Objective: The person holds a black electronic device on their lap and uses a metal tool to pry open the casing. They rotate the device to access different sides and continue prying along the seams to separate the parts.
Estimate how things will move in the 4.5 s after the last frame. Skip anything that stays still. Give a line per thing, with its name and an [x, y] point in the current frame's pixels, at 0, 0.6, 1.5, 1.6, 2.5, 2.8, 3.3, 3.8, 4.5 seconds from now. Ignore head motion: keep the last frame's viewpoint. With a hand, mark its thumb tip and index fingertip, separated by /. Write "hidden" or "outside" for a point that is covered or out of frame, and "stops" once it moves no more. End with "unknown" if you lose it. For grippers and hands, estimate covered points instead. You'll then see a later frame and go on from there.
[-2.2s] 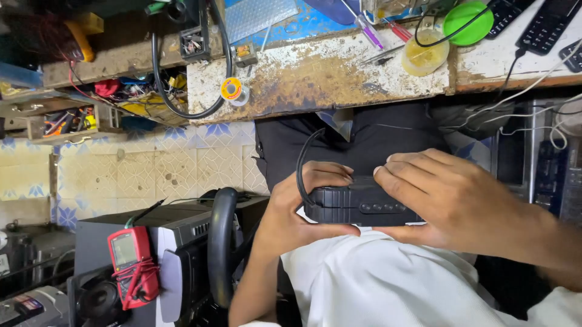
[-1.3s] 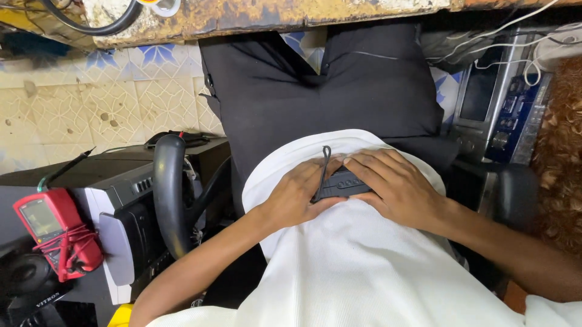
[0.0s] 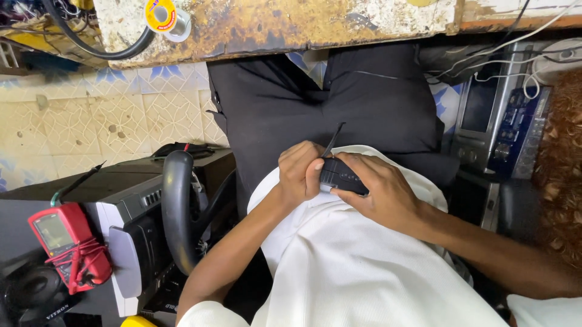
black portable speaker with wrist strap: [341, 176] [344, 167] [374, 214] [381, 215] [384, 215] [375, 204] [337, 175] [337, 173] [338, 158]
left hand: [320, 162]/[323, 168] [338, 169]/[327, 110] [349, 184]/[414, 125] [364, 186]/[405, 141] [368, 176]/[411, 136] [348, 158]/[405, 117] [292, 138]/[340, 92] [296, 136]/[335, 98] [348, 127]/[319, 88]
right hand: [334, 189]/[334, 157] [343, 201]/[357, 178] [405, 221]/[423, 178] [403, 196]/[405, 154] [408, 176]/[390, 157] [397, 190]/[394, 148] [357, 239]/[333, 191] [356, 231]/[331, 197] [356, 198]/[353, 133]

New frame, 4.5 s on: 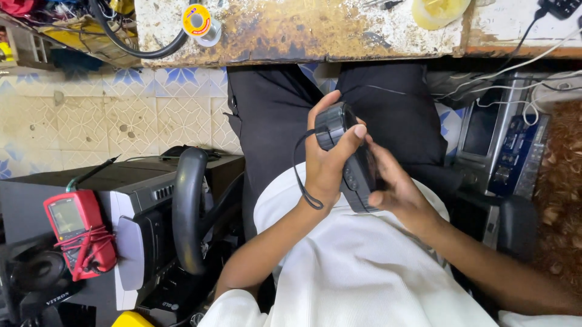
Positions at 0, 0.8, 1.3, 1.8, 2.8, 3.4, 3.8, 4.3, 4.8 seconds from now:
black portable speaker with wrist strap: [350, 159] [344, 150] [355, 170] [357, 169] [350, 165] [379, 151] [389, 168] [392, 176] [401, 168]
left hand: [363, 128]/[337, 93] [360, 122]/[324, 100] [346, 155]/[355, 150] [346, 153]/[350, 149] [307, 127]/[344, 135] [394, 157]/[359, 88] [402, 179]/[380, 97] [402, 188]/[386, 105] [426, 190]/[389, 109]
right hand: [365, 197]/[364, 139] [348, 180]/[360, 130] [346, 192]/[351, 144] [345, 178]/[354, 147] [346, 183]/[362, 146] [367, 184]/[397, 132] [404, 199]/[401, 144] [408, 210]/[397, 162] [414, 198]/[412, 153]

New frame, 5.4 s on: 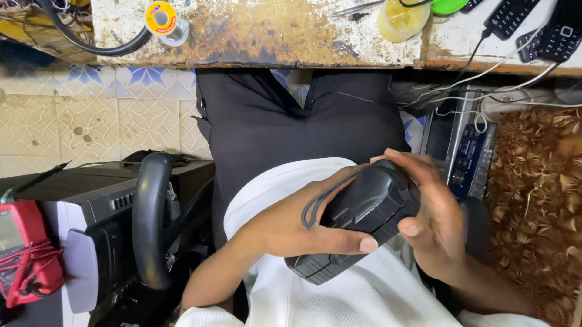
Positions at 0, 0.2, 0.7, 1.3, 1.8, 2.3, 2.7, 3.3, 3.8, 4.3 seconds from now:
black portable speaker with wrist strap: [359, 218] [359, 220] [358, 227] [355, 232] [297, 217] [291, 209] [285, 207] [288, 213] [294, 229] [306, 244]
metal tweezers: [358, 8] [358, 8] [358, 8] [358, 8] [358, 8] hidden hidden hidden [418, 170] [459, 303]
left hand: [372, 242]/[388, 175] [370, 243]/[387, 178] [363, 255]/[389, 174] [349, 270]/[381, 182] [301, 244]/[330, 161] [295, 236]/[321, 153] [290, 234]/[316, 148] [295, 242]/[317, 152] [297, 270]/[327, 167] [309, 280]/[338, 183]
right hand: [406, 219]/[390, 155] [411, 227]/[393, 155] [412, 251]/[399, 163] [396, 270]/[396, 186] [356, 73]/[358, 49] [358, 5]/[352, 12] [345, 11]/[347, 2] [322, 51]/[321, 46] [443, 169]/[411, 113] [463, 291]/[420, 283]

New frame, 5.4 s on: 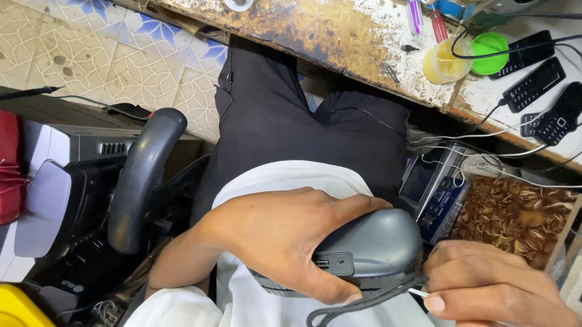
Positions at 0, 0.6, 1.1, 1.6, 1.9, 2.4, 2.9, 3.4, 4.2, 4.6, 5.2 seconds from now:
metal tweezers: [496, 320] [512, 291] [511, 274] [504, 250] [519, 237] [520, 235] [521, 245] [525, 260] [522, 273] [519, 277] [510, 284]
left hand: [355, 295]/[389, 211] [354, 297]/[388, 208] [362, 291]/[398, 215] [367, 282]/[400, 208] [368, 279]/[398, 206] [370, 283]/[397, 207] [366, 278]/[399, 203] [363, 284]/[401, 206] [358, 288]/[401, 210] [352, 289]/[403, 208] [339, 281]/[402, 207]
right hand: [448, 323]/[428, 305] [471, 307]/[429, 291] [461, 297]/[427, 285] [437, 277]/[419, 270] [463, 259]/[430, 260] [500, 249]/[453, 252] [497, 249]/[463, 248] [495, 268]/[457, 258] [493, 288]/[455, 275] [491, 289]/[452, 279] [470, 296]/[436, 278]

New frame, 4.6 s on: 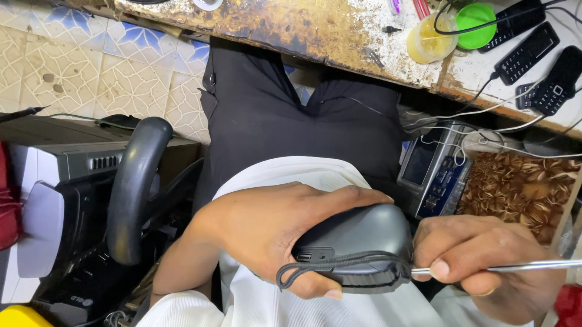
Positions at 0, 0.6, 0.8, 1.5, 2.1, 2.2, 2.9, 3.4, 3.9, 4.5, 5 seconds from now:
black portable speaker with wrist strap: [344, 247] [337, 248] [336, 249] [331, 250] [331, 252] [331, 252] [334, 251] [338, 250] [340, 252] [341, 249] [342, 244]
metal tweezers: [500, 268] [493, 275] [491, 272] [487, 273] [486, 285] [484, 281] [486, 259] [494, 261] [498, 256] [490, 278] [491, 269]
left hand: [335, 291]/[387, 202] [323, 283]/[385, 200] [324, 289]/[384, 203] [328, 287]/[383, 210] [329, 291]/[382, 211] [331, 290]/[381, 209] [331, 289]/[380, 203] [329, 293]/[385, 201] [328, 296]/[385, 204] [318, 288]/[392, 205] [325, 283]/[386, 201]
right hand: [476, 281]/[439, 271] [457, 288]/[424, 271] [452, 287]/[418, 268] [441, 278]/[420, 272] [424, 286]/[401, 281] [425, 283]/[402, 285] [444, 275]/[416, 275] [465, 274]/[427, 271] [487, 269]/[439, 270] [487, 288]/[435, 277] [493, 277]/[444, 272]

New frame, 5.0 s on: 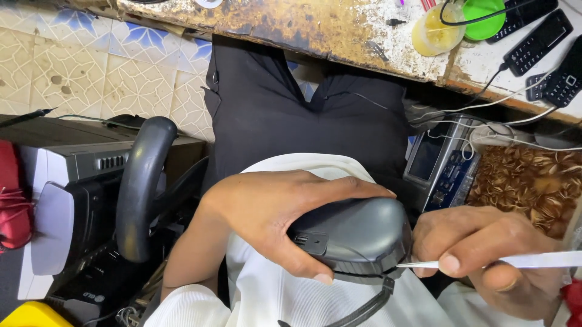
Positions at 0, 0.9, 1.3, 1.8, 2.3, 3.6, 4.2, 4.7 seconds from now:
metal tweezers: [496, 263] [488, 274] [486, 272] [482, 253] [483, 247] [477, 246] [475, 233] [422, 288]
left hand: [326, 277]/[389, 194] [331, 265]/[386, 193] [330, 262]/[383, 194] [331, 268]/[383, 194] [332, 262]/[382, 194] [332, 265]/[382, 192] [331, 263]/[380, 190] [337, 253]/[380, 181]
right hand: [498, 270]/[447, 265] [448, 276]/[429, 266] [501, 291]/[454, 264] [493, 260]/[436, 249] [469, 254]/[431, 247] [455, 259]/[420, 258] [468, 238]/[439, 243] [441, 323]/[421, 290]

